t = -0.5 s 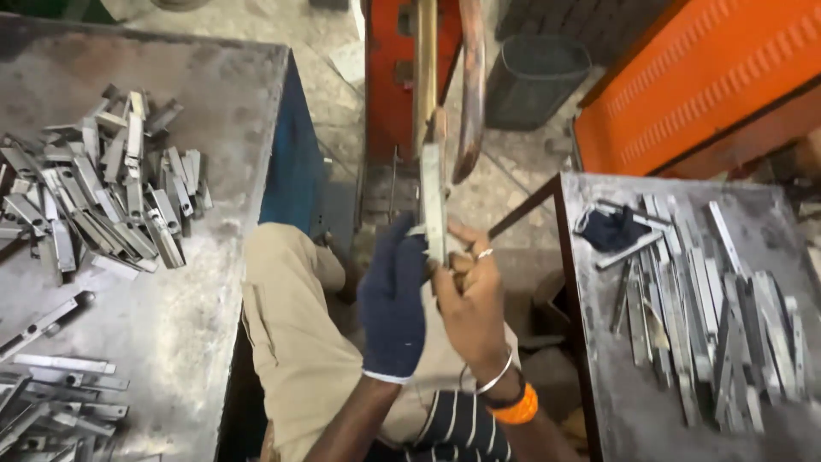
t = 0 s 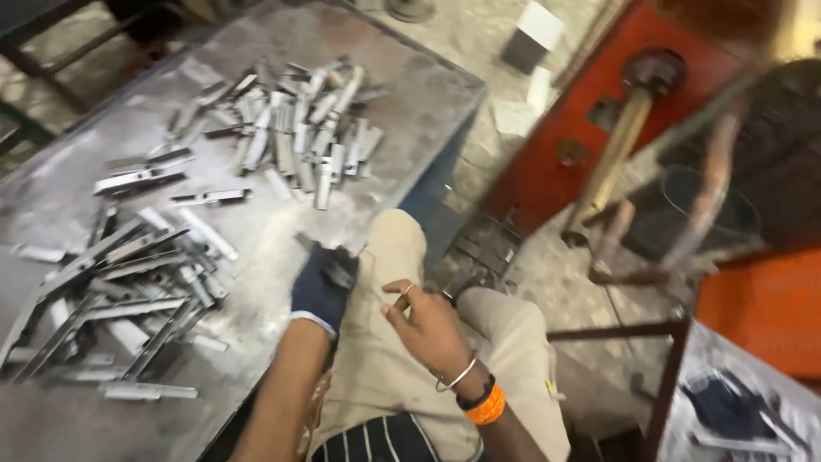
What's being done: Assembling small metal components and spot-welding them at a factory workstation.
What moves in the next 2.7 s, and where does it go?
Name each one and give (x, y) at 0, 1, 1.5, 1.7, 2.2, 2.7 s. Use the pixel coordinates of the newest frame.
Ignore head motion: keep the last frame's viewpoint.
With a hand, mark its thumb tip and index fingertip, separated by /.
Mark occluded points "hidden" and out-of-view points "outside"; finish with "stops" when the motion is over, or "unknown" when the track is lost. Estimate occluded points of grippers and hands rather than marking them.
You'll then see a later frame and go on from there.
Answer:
long metal channel assembly: (326, 261) (177, 220) stops
short metal channel piece: hidden hidden (258, 176) (268, 195) (262, 189) (427, 266)
left hand: (315, 248)/(327, 248) (303, 175)/(264, 170) (279, 187)/(273, 187) (277, 209)/(269, 201) (278, 202)/(268, 192) (417, 276)/(431, 259)
right hand: (387, 308)/(388, 289) (342, 256)/(327, 252) (349, 253)/(328, 247) (347, 253)/(327, 248) (353, 254)/(333, 248) (430, 257)/(432, 249)

